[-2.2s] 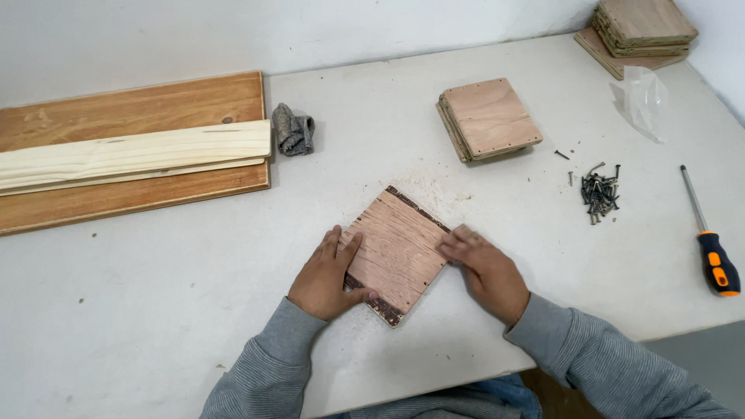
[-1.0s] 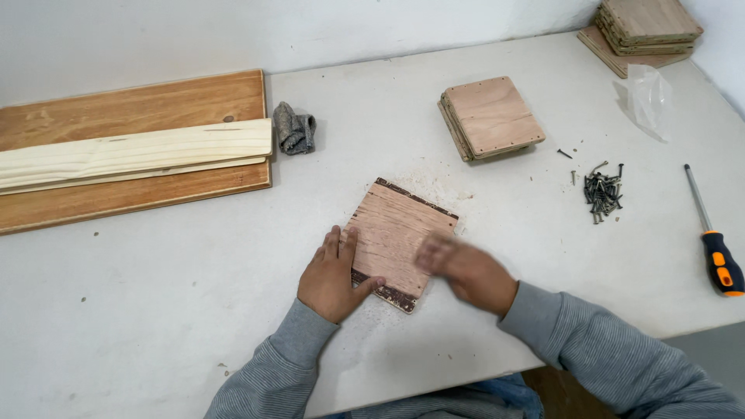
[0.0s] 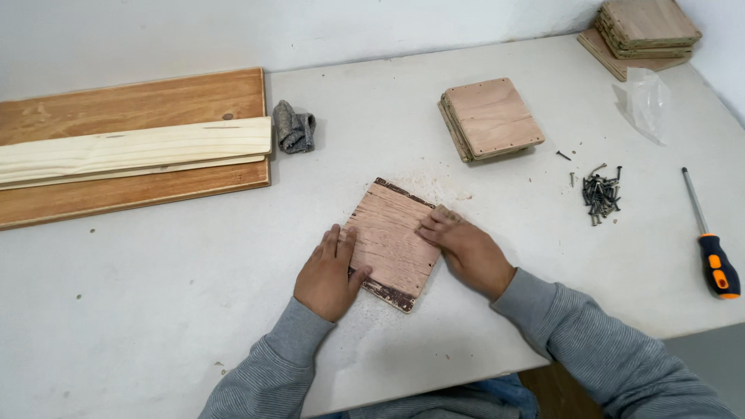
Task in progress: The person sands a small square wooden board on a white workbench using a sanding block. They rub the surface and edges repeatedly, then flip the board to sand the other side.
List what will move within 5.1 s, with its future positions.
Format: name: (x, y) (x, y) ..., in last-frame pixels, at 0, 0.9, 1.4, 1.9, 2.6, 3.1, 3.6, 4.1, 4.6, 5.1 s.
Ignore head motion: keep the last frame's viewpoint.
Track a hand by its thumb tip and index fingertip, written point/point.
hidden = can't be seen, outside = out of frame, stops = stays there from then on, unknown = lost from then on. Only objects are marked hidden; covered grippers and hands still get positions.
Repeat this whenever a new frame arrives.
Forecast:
small brown sanding pad: (447, 218) (385, 247) (405, 202) (355, 240) (348, 230) (385, 187) (353, 239) (391, 221) (398, 233) (413, 270)
left hand: (371, 265)/(353, 230) (347, 256)/(353, 233) (332, 261)/(343, 229) (319, 264)/(334, 227) (326, 267)/(320, 227) (329, 272)/(317, 228) (328, 271)/(318, 227) (316, 265)/(334, 241) (332, 250)/(335, 242) (370, 276)/(373, 245)
right hand: (436, 242)/(416, 230) (384, 275)/(362, 278) (400, 225)/(378, 218) (354, 266)/(332, 270) (345, 252)/(324, 257) (380, 205)/(362, 198) (351, 264)/(328, 267) (395, 243)/(368, 242) (401, 258)/(373, 259) (420, 296)/(395, 305)

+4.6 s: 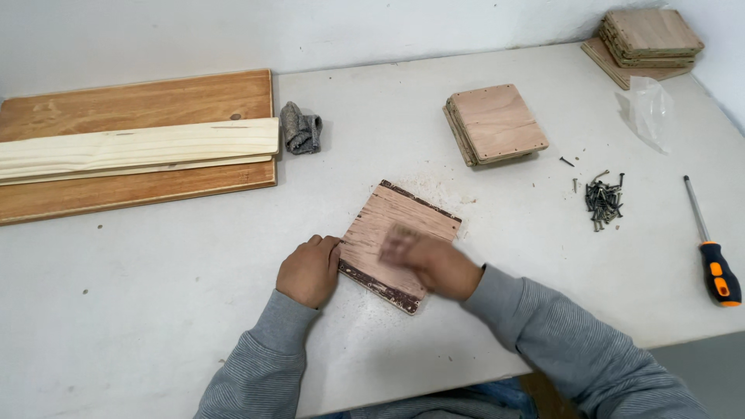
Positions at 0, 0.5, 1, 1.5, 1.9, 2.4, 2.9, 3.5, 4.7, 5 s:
square wooden board with dark edge strips: (398, 244) (398, 246) (399, 248) (397, 247) (365, 232) (372, 242) (373, 230) stops
small brown sanding pad: (402, 234) (416, 271) (447, 244) (421, 280) (435, 226) (421, 226) (418, 250) (416, 252) (426, 228) (427, 221)
left hand: (336, 250)/(339, 242) (373, 276)/(377, 246) (377, 282)/(370, 252) (380, 280)/(360, 255) (384, 288)/(357, 276) (397, 310)/(391, 247) (392, 301)/(391, 237) (386, 272)/(389, 239) stops
right hand: (404, 259)/(377, 259) (423, 297)/(398, 305) (446, 270)/(424, 268) (429, 315)/(410, 310) (433, 255)/(416, 245) (431, 236)/(418, 225) (423, 272)/(402, 269) (417, 275)/(399, 273) (424, 250)/(407, 250) (426, 243)/(411, 238)

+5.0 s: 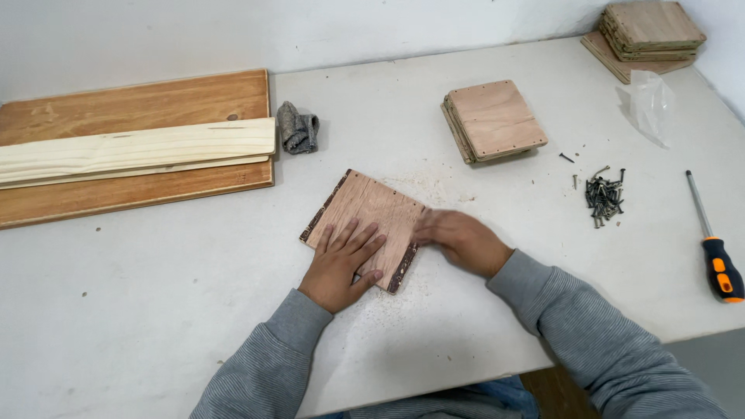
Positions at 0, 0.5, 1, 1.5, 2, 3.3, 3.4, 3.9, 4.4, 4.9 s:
small brown sanding pad: (425, 219) (423, 227) (435, 213) (427, 237) (426, 223) (402, 273) (400, 277) hidden hidden hidden
right hand: (424, 240)/(409, 236) (424, 251)/(411, 247) (438, 232)/(422, 227) (435, 256)/(412, 259) (428, 246)/(413, 245) (418, 260)/(399, 261) (407, 307)/(388, 310) (426, 247)/(408, 244) (418, 273)/(396, 273) (427, 261)/(407, 262)

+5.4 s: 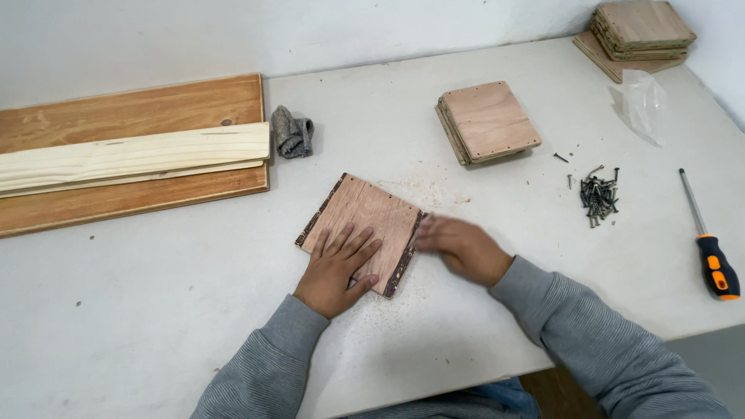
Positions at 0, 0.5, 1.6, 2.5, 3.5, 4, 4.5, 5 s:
small brown sanding pad: hidden hidden (430, 218) (425, 213) hidden hidden (397, 275) (423, 225)
right hand: (432, 245)/(411, 245) (423, 248)/(404, 248) (437, 236)/(419, 230) (431, 235)/(415, 233) (421, 256)/(404, 256) (434, 244)/(414, 243) (409, 305)/(390, 306) (428, 249)/(410, 242)

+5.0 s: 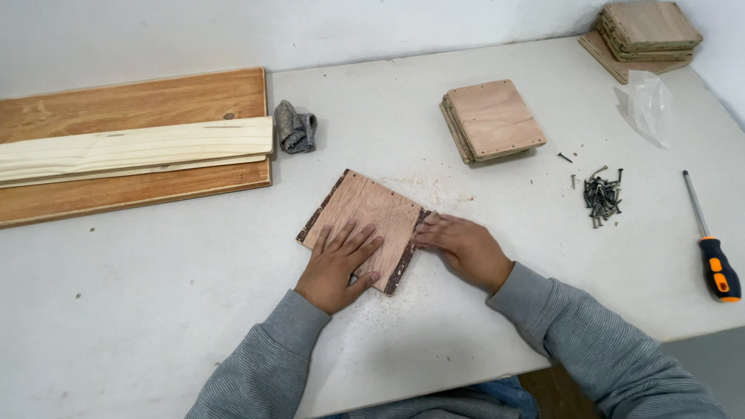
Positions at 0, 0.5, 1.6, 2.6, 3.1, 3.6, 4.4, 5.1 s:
small brown sanding pad: (427, 222) hidden (409, 256) (417, 236) (433, 215) hidden hidden hidden
right hand: (432, 246)/(414, 239) (408, 299)/(385, 300) (417, 285)/(398, 284) (423, 258)/(412, 256) (441, 228)/(427, 220) (411, 296)/(394, 297) (413, 284)/(394, 290) (412, 284)/(391, 287)

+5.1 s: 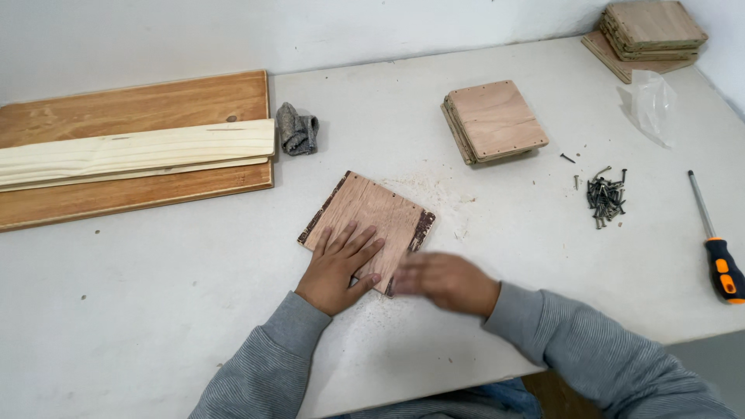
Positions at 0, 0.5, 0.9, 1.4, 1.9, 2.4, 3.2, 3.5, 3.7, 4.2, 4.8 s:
square wooden board with dark edge strips: (368, 232) (367, 232) (367, 233) (367, 233) (368, 232) (375, 242) (371, 211) stops
small brown sanding pad: hidden hidden hidden hidden (427, 233) (429, 259) (431, 252) (439, 221) (428, 209) (432, 206) hidden
left hand: (383, 277)/(385, 242) (383, 275)/(385, 241) (383, 277)/(386, 242) (382, 276)/(384, 242) (386, 273)/(371, 228) (359, 257)/(323, 239) (328, 229)/(324, 219) (343, 234)/(339, 219) (362, 229)/(332, 189) (366, 239)/(331, 194) (366, 239)/(331, 196)
right hand: (414, 286)/(393, 289) (435, 242)/(415, 239) (426, 252)/(407, 252) (428, 253)/(409, 252) (432, 251)/(412, 249) (427, 269)/(409, 261) (430, 258)/(420, 251) (446, 228)/(434, 218) (430, 224)/(420, 214) (435, 218)/(424, 212) (418, 234)/(407, 234)

